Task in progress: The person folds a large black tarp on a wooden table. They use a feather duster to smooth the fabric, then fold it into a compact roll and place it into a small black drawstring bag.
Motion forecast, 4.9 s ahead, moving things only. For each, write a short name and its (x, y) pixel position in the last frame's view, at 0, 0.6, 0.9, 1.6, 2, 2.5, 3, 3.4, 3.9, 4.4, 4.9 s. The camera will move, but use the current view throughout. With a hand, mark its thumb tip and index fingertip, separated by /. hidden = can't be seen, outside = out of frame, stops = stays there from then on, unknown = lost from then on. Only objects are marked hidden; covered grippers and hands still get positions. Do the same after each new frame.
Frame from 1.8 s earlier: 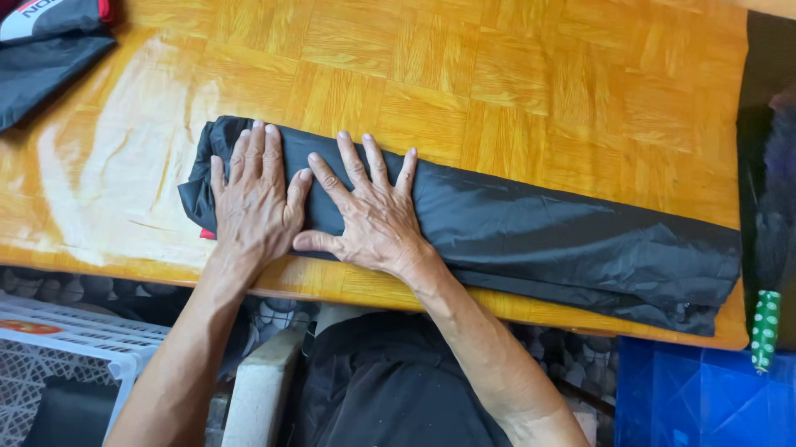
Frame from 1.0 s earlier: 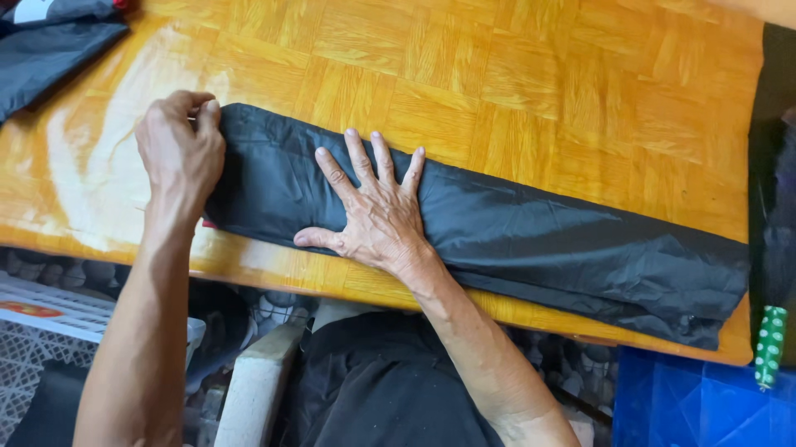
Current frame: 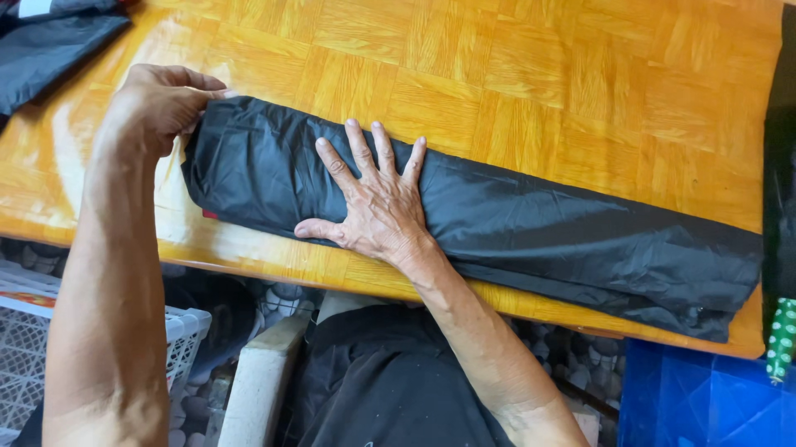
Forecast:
large black tarp: (470, 223) (470, 223) (468, 224) (470, 222) (470, 223) (470, 223) (470, 223) (470, 223) (470, 223) (470, 223) (448, 210)
left hand: (236, 94)/(221, 94) (192, 69)/(188, 88) (233, 93)/(222, 86) (236, 122)/(213, 94) (255, 122)/(274, 78) (328, 188)/(308, 115) (332, 194)/(309, 115) (335, 197)/(307, 114) (336, 202)/(307, 113) (349, 208)/(306, 106) (388, 265)/(388, 146)
right hand: (297, 233)/(319, 140) (297, 231)/(320, 141) (297, 231)/(320, 140) (297, 232)/(320, 139) (297, 235)/(317, 139) (298, 232)/(319, 140) (296, 228)/(322, 138) (296, 244)/(315, 146) (320, 243)/(356, 149) (335, 247)/(376, 160) (415, 283)/(450, 169)

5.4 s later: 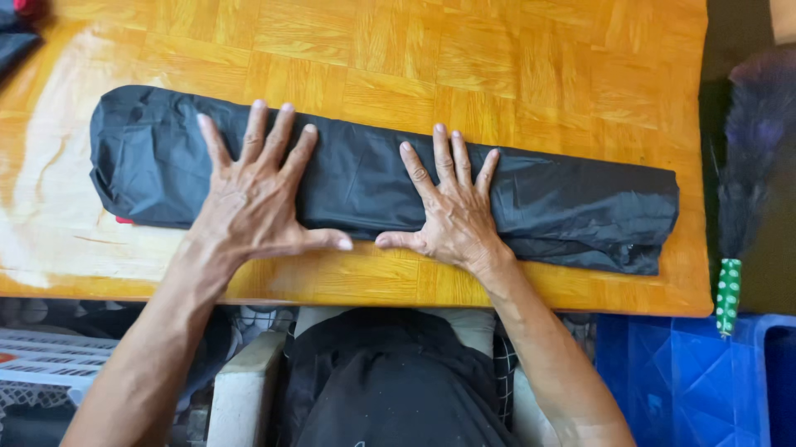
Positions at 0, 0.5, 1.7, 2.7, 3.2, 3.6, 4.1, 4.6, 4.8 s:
left hand: (349, 248)/(311, 125) (439, 232)/(446, 164) (498, 253)/(524, 223) (550, 244)/(577, 191) (556, 242)/(582, 204) (556, 244)/(575, 190) (519, 250)/(510, 182) (510, 252)/(506, 181) (520, 250)/(507, 182)
right hand: (376, 245)/(404, 144) (452, 201)/(481, 132) (526, 217)/(571, 174) (571, 208)/(627, 172) (635, 189)/(645, 150) (575, 203)/(617, 170) (571, 203)/(620, 165) (469, 209)/(498, 152) (529, 207)/(570, 164)

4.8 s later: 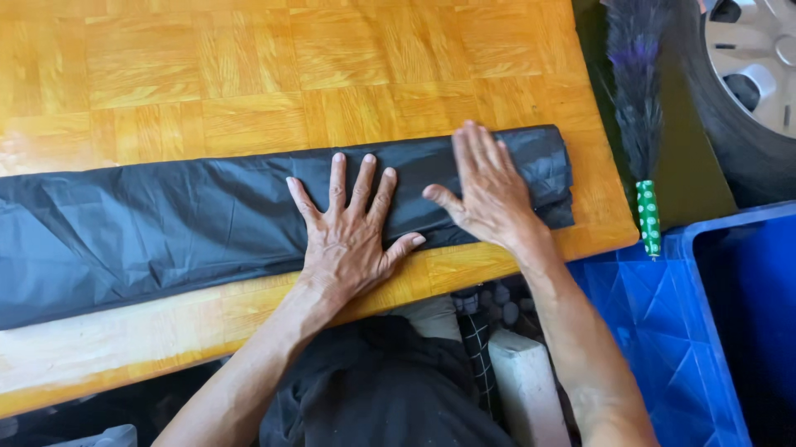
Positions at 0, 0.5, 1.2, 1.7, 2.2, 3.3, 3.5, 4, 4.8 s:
left hand: (422, 239)/(393, 173) (413, 226)/(395, 172) (412, 227)/(395, 173) (406, 229)/(381, 166) (331, 207)/(295, 156) (184, 233)/(87, 171) (162, 242)/(71, 180) (106, 229)/(9, 185) (116, 233)/outside
right hand: (425, 191)/(458, 135) (479, 165)/(526, 110) (507, 179)/(537, 139) (375, 190)/(395, 141) (373, 195)/(394, 140) (251, 264)/(246, 161) (253, 265)/(245, 162) (258, 273)/(249, 162) (449, 206)/(482, 133)

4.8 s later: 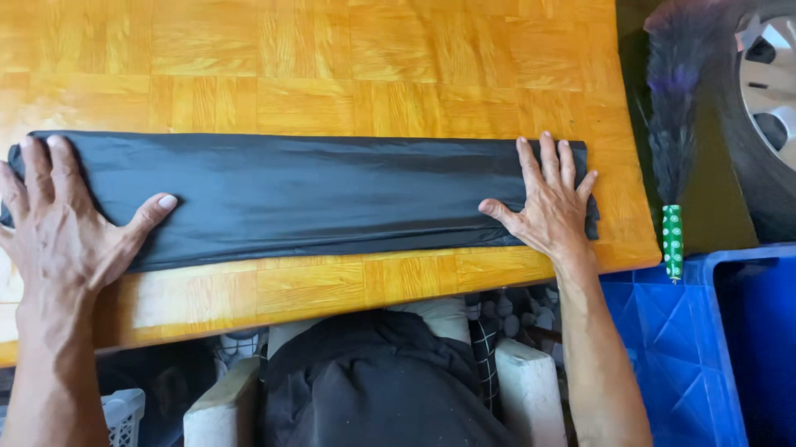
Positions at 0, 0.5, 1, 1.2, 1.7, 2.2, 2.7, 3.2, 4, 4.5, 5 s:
large black tarp: (311, 196) (311, 196) (311, 196) (311, 196) (309, 189) (290, 196) (243, 191) (249, 194) (259, 199) stops
left hand: (169, 191)/(47, 135) (444, 203)/(443, 129) (489, 227)/(498, 160) (487, 226)/(495, 159) (493, 225)/(497, 160) (484, 204)/(494, 156) (450, 148)/(421, 111) (413, 158)/(398, 113) (387, 181)/(391, 151) stops
right hand: (481, 206)/(521, 140) (480, 207)/(525, 139) (620, 228)/(668, 204) (601, 276)/(572, 247) (537, 204)/(535, 239) (493, 204)/(503, 195) (472, 218)/(461, 172) (426, 180)/(450, 126) (387, 197)/(417, 141) (389, 195)/(421, 140) (373, 213)/(395, 149)

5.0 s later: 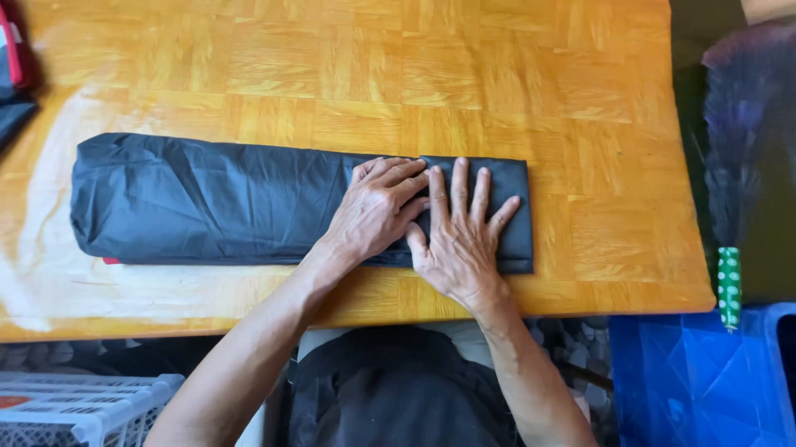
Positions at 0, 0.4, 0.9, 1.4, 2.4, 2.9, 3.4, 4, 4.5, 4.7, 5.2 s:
black VISION pouch with red zipper: hidden outside outside outside outside outside (496, 57) (483, 98) (473, 96) (470, 96) (467, 92)
left hand: (427, 201)/(433, 174) (418, 197)/(424, 173) (260, 72)/(223, 42) outside outside outside (472, 71)/(468, 34) (433, 123)/(434, 90) (431, 125)/(431, 94) (427, 129)/(429, 98) (425, 167)/(413, 160)
right hand: (410, 232)/(436, 173) (405, 231)/(431, 175) (399, 230)/(431, 178) (399, 231)/(432, 178) (401, 230)/(435, 176) (399, 229)/(436, 176) (400, 225)/(441, 172) stops

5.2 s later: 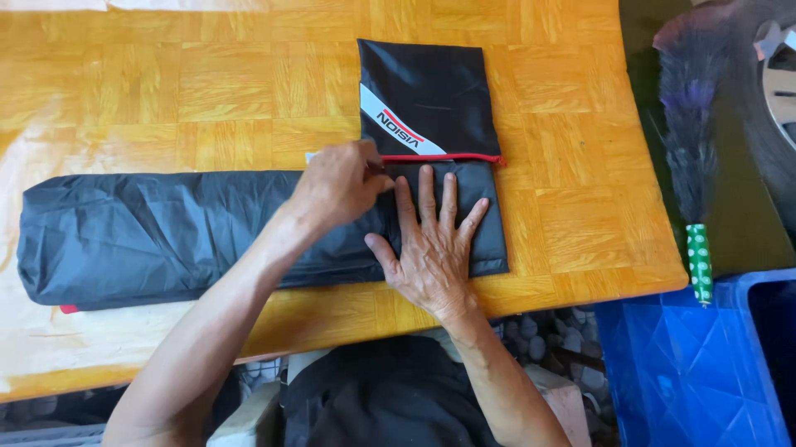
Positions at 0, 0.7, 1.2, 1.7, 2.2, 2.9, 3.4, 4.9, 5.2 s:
large black tarp: (264, 233) (264, 233) (264, 233) (247, 236) (248, 234) (238, 238) (197, 246) (231, 250) (331, 244)
left hand: (389, 180)/(377, 174) (391, 211)/(393, 185) (392, 208)/(395, 186) (389, 207)/(392, 188) (387, 209)/(385, 195) (383, 213)/(385, 200) (308, 185)/(324, 208) (314, 254)/(301, 196) (421, 251)/(410, 194)
right hand: (369, 237)/(400, 181) (370, 251)/(408, 183) (409, 222)/(449, 176) (520, 217)/(499, 192) (372, 246)/(421, 217) (409, 260)/(409, 265) (361, 276)/(337, 222) (336, 253)/(359, 196) (447, 232)/(465, 188)

